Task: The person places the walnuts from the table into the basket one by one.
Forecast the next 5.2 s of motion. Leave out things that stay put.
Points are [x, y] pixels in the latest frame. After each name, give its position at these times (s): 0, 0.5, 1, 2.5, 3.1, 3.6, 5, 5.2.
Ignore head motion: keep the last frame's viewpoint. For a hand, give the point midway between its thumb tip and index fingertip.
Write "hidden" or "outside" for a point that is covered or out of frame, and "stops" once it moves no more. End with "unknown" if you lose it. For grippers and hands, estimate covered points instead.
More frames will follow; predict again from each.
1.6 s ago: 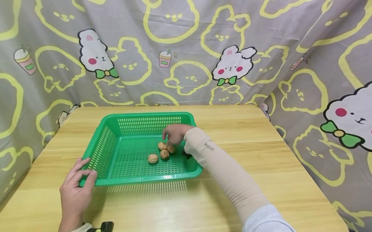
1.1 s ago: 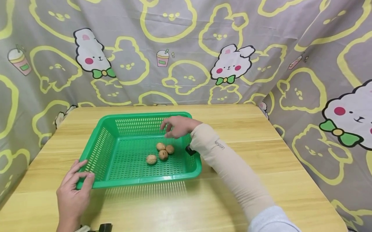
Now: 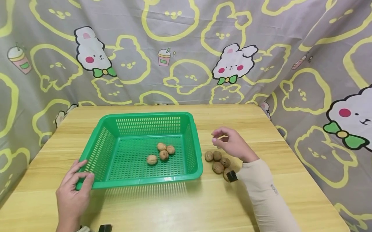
brown walnut: [225, 162] [225, 162] [225, 162] [232, 152] [226, 147] [222, 140] [192, 117] [186, 114]
right hand: [212, 138] [227, 147] [229, 158] [234, 148] [228, 144] [224, 136] [193, 114] [186, 111]

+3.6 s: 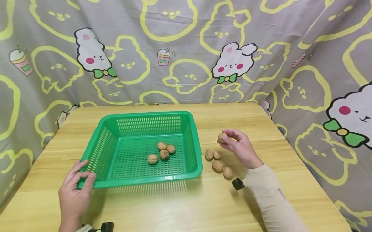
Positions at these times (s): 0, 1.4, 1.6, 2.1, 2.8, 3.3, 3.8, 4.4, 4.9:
brown walnut: [221, 139] [191, 116] [185, 114] [172, 111] [161, 128] [164, 134] [166, 140] stops
right hand: [223, 134] [192, 113] [186, 111] [169, 106] [157, 126] [167, 136] [168, 137] [168, 123] [188, 119]

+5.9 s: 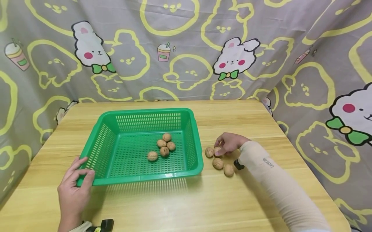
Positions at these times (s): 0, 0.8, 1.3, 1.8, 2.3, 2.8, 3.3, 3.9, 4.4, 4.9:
brown walnut: [218, 151] [219, 138] [216, 126] [211, 119] [201, 113] [183, 111] [175, 109] [156, 123] [150, 137] [150, 144]
right hand: [216, 153] [217, 139] [213, 128] [208, 120] [197, 115] [177, 112] [168, 109] [150, 124] [145, 138] [145, 145]

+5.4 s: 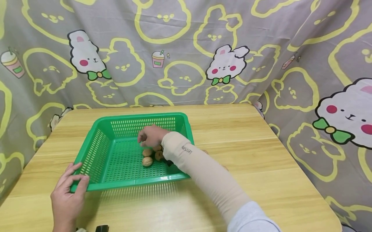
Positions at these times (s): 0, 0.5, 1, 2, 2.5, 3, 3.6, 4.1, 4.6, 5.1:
brown walnut: [204, 155] [204, 155] [204, 155] [206, 153] [207, 139] [203, 128] [192, 118] [181, 115] [161, 114] [153, 125]
right hand: [139, 145] [150, 124] [192, 127] [205, 155] [206, 141] [200, 129] [189, 120] [176, 117] [157, 116] [150, 126]

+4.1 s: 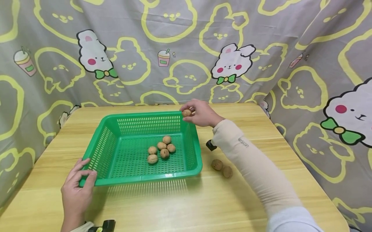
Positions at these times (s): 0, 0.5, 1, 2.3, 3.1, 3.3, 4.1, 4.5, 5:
brown walnut: [187, 113] [167, 112] [159, 123] [146, 136] stops
brown walnut: [217, 165] [217, 165] [217, 165] [217, 165] [217, 165] [217, 165] [217, 165] [218, 162] [216, 150]
right hand: [181, 116] [162, 115] [155, 124] [159, 134] [171, 115] [188, 116] [213, 158] [212, 160] [213, 149]

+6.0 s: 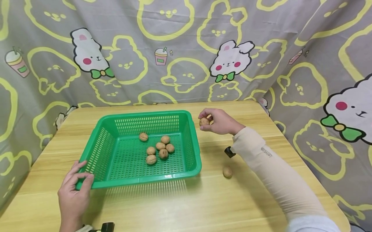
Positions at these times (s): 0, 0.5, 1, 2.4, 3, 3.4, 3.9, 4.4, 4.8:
brown walnut: [204, 122] [193, 118] [173, 115] [156, 134] [149, 144] stops
right hand: [200, 124] [187, 120] [168, 115] [151, 134] [149, 127] [163, 115] [198, 124] [220, 154] [223, 170]

